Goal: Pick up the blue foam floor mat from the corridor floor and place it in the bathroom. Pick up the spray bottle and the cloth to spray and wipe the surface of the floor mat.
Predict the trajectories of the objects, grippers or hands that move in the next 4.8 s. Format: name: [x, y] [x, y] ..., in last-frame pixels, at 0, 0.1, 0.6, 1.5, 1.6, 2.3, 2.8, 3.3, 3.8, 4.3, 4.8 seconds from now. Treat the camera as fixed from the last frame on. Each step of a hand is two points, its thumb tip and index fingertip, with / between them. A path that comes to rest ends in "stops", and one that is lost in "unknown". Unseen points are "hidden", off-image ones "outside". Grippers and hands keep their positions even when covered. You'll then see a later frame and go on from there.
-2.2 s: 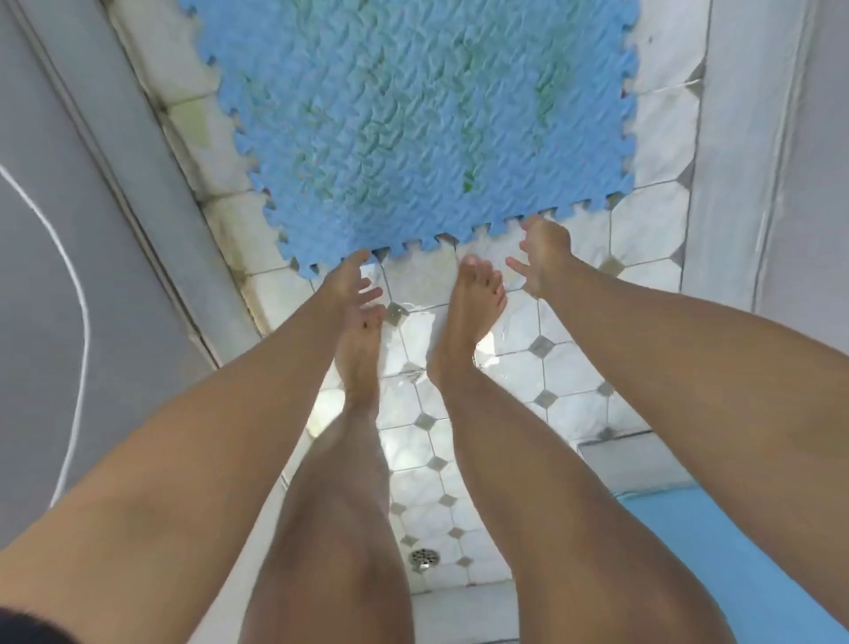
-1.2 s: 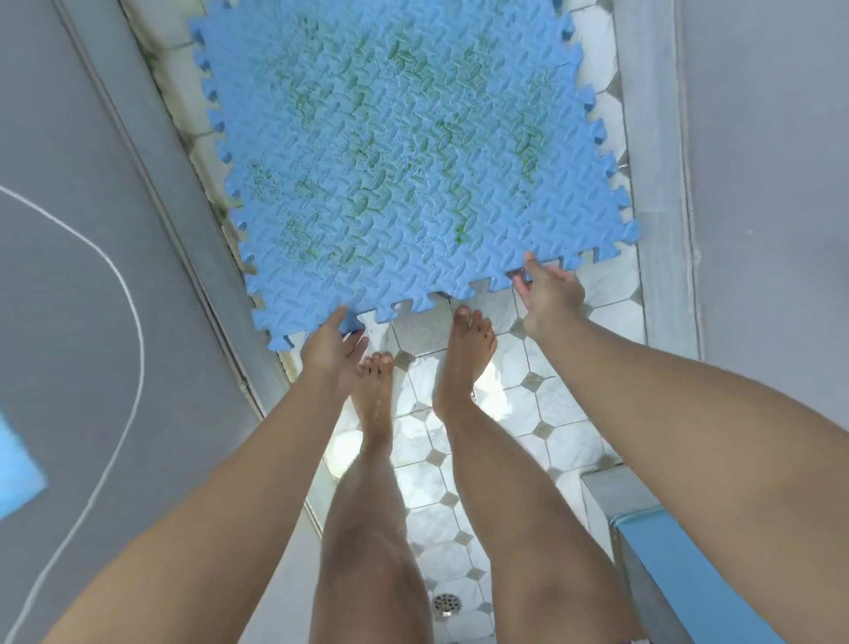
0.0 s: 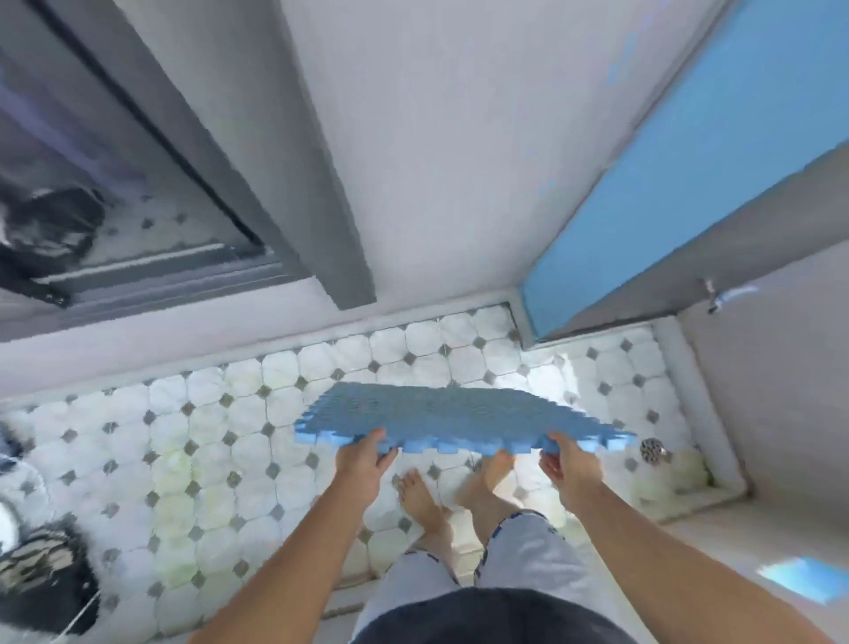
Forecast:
blue foam floor mat: [444, 414] [475, 415] [568, 452] [650, 414] [656, 416] [653, 421] [651, 419] [652, 417] [630, 419] [598, 419] [598, 419]
left hand: [388, 433]/[382, 431] [436, 420]/[428, 417] [601, 415]/[585, 405] [701, 353]/[680, 344] [705, 356]/[692, 351] [705, 371]/[685, 361] [698, 371]/[679, 360] [691, 365]/[670, 357] [659, 376]/[634, 374] outside/[838, 367] outside
right hand: [545, 436]/[549, 444] [594, 463]/[593, 466] [723, 560]/[707, 570] [764, 494]/[749, 499] [768, 494]/[752, 498] [769, 507]/[758, 509] [764, 508]/[757, 509] [763, 490]/[745, 494] [702, 490]/[684, 493] outside outside

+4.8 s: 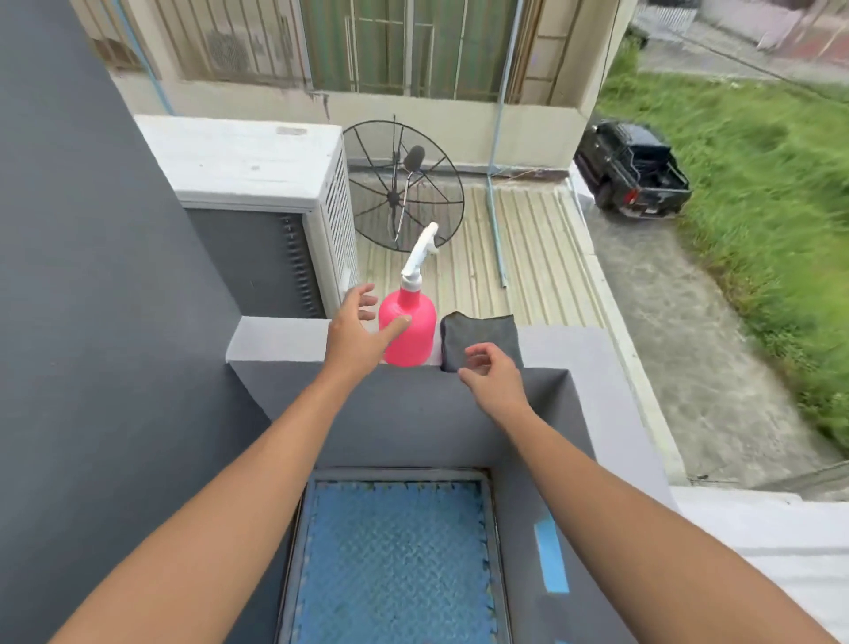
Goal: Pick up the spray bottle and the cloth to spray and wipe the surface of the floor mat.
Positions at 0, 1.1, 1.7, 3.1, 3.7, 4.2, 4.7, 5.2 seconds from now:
pink spray bottle: [409, 312] [357, 528] outside outside outside outside outside outside
dark gray and yellow cloth: [479, 339] [446, 474] [419, 639] [474, 552] [480, 556] [478, 557] stops
left hand: [409, 318]/[376, 289] [388, 447]/[389, 455] outside [409, 629]/[395, 631] [421, 641]/outside [417, 637]/[398, 637] outside outside
right hand: [461, 371]/[465, 355] [473, 462]/[460, 461] [430, 615]/[430, 631] [481, 556]/[483, 555] [487, 556]/[488, 560] [483, 558]/[484, 558] stops

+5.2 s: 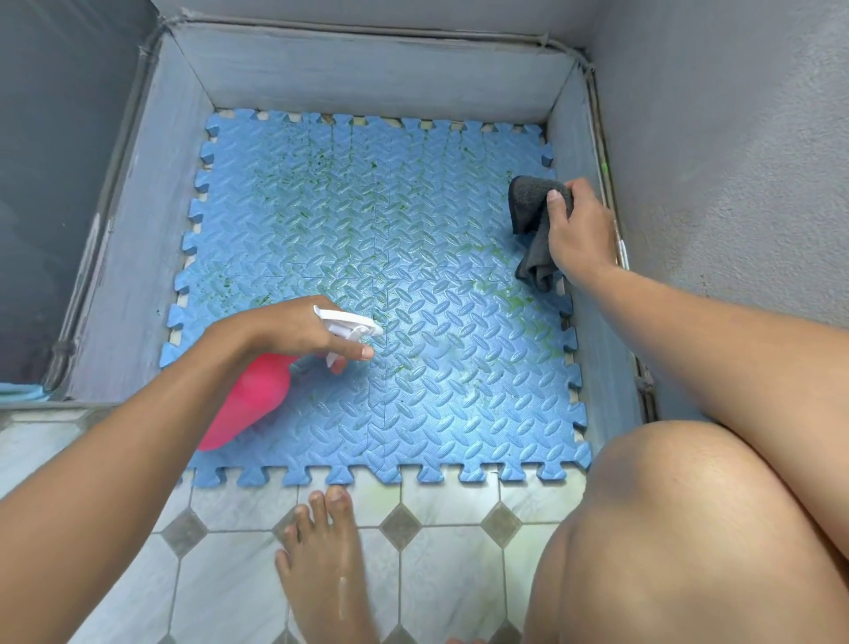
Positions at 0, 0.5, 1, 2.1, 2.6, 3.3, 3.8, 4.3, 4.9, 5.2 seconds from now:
pink spray bottle: [261, 378] [254, 381] [246, 382] [299, 364] [313, 373] [219, 434] [148, 484] [142, 494] [98, 523] [95, 532]
dark gray and yellow cloth: [537, 228] [512, 252] [434, 362] [515, 346] [527, 269] [496, 261] [411, 258] stops
left hand: [376, 353]/[353, 364] [366, 329]/[321, 335] [360, 324]/[338, 330] [404, 297]/[368, 312] [424, 326]/[386, 331] [296, 342]/[280, 347] [199, 355]/[162, 395] [201, 369]/[170, 399] [181, 409]/[137, 435] [203, 428]/[158, 446]
right hand: [559, 192]/[560, 199] [495, 251]/[502, 241] [469, 369]/[458, 358] [516, 366]/[501, 345] [513, 278]/[507, 256] [499, 284]/[496, 258] [400, 267]/[412, 253] stops

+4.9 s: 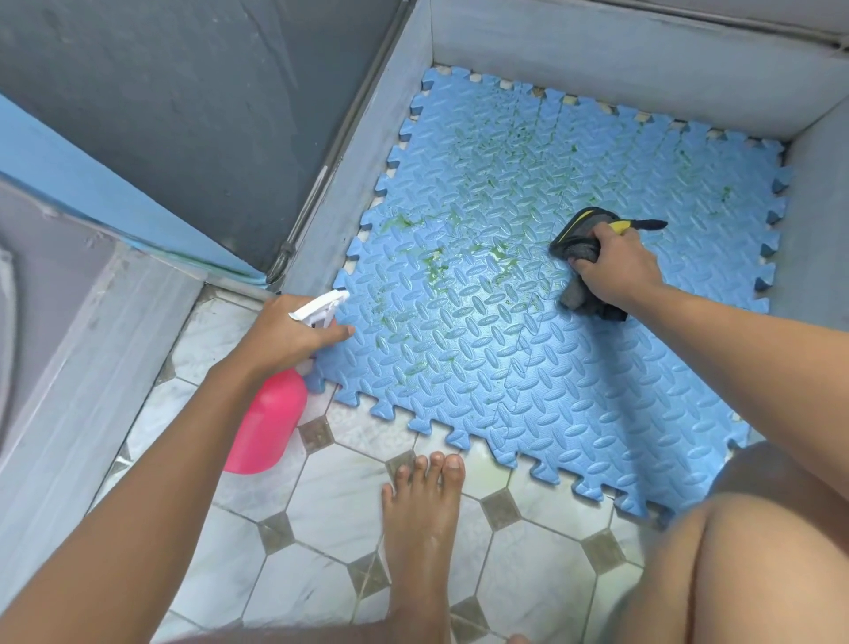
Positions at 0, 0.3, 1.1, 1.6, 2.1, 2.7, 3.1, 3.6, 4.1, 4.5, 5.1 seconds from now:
pink spray bottle: [272, 401] [268, 407] [320, 388] [320, 398] [306, 406] [294, 414] [280, 412] [285, 409] [290, 406] [321, 356] [437, 276]
dark gray and yellow cloth: [588, 255] [588, 255] [589, 254] [587, 253] [413, 424] [509, 245] [379, 387] [390, 219] [427, 238] [414, 341] [650, 243]
left hand: [348, 330]/[315, 340] [361, 352]/[326, 355] [408, 316]/[365, 331] [415, 328]/[376, 337] [377, 317]/[354, 328] [367, 325]/[343, 331] [339, 313]/[324, 314] [341, 311]/[322, 313] [350, 308]/[328, 328] [392, 258]/[369, 276] [538, 203]/[494, 222]
right hand: [576, 263]/[594, 244] [575, 262]/[593, 247] [578, 261]/[594, 245] [578, 260]/[597, 244] [449, 430]/[423, 418] [508, 264]/[517, 227] [397, 417]/[379, 407] [375, 252]/[378, 234] [432, 251]/[431, 233] [441, 367]/[430, 348] [652, 258]/[657, 238]

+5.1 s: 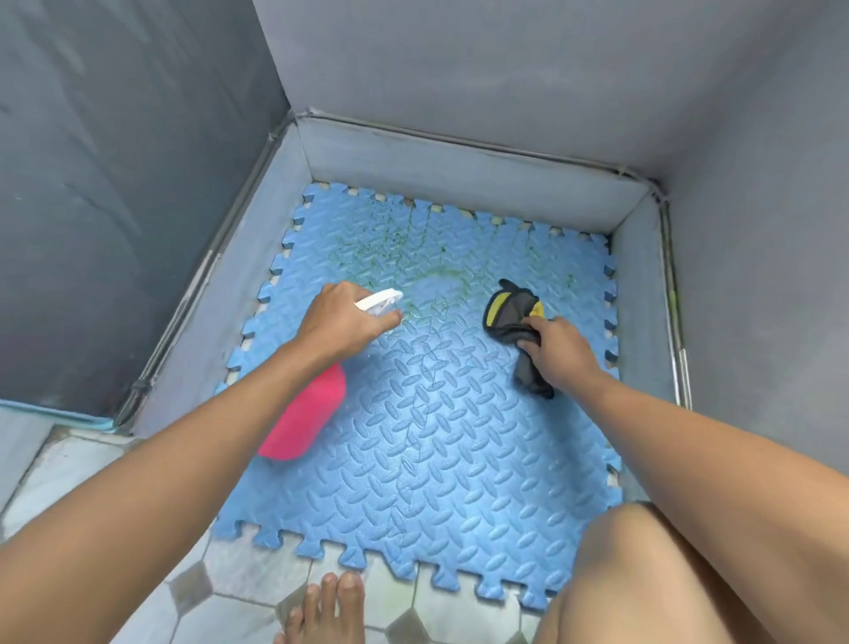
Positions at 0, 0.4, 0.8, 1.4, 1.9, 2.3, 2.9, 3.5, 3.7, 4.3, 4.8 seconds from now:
pink spray bottle: [312, 392] [324, 371] [348, 361] [342, 365] [331, 364] [334, 368] [325, 369] [288, 416] [283, 416] [270, 382] [274, 385]
dark gray and yellow cloth: [517, 328] [517, 327] [594, 338] [580, 314] [479, 276] [589, 253] [481, 257] [457, 294] stops
left hand: [401, 313]/[366, 331] [400, 288]/[374, 309] [444, 294]/[403, 308] [428, 279]/[388, 305] [410, 273]/[371, 289] [419, 282]/[379, 299] [401, 276]/[362, 293] [362, 310]/[323, 336] [353, 307]/[311, 335] [322, 276]/[283, 303] [344, 293]/[305, 305]
right hand: [521, 342]/[523, 322] [519, 336]/[527, 321] [591, 349]/[605, 346] [568, 323]/[586, 313] [500, 295]/[494, 278] [584, 266]/[595, 265] [508, 283]/[500, 262] [458, 323]/[454, 301] [457, 321]/[456, 298] [463, 325]/[457, 296] [463, 325]/[458, 297]

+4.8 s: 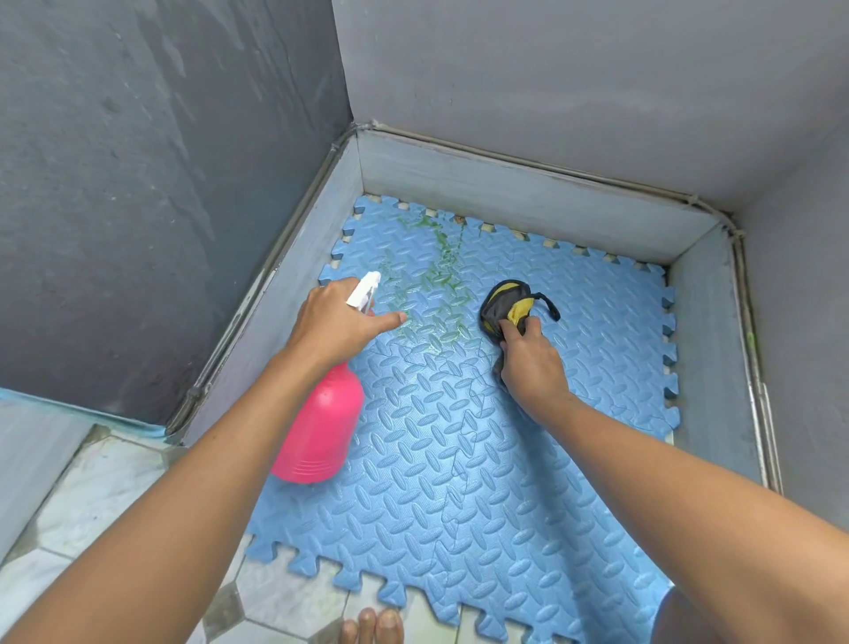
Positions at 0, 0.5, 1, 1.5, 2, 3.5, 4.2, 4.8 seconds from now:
pink spray bottle: [326, 401] [312, 410] [333, 406] [323, 414] [304, 426] [333, 374] [290, 416] [284, 418]
dark gray and yellow cloth: [511, 315] [509, 315] [508, 315] [507, 315] [508, 315] [456, 334] [369, 315] [395, 255]
left hand: [404, 310]/[363, 320] [390, 313]/[352, 334] [415, 317]/[380, 324] [401, 321]/[362, 332] [392, 337]/[348, 342] [402, 282]/[368, 285] [353, 315]/[320, 324] [331, 305]/[306, 318]
right hand: [514, 350]/[509, 320] [516, 351]/[509, 319] [517, 354]/[508, 321] [516, 352]/[508, 319] [515, 353]/[508, 321] [460, 366]/[449, 343] [395, 337]/[380, 324] [394, 279]/[387, 264]

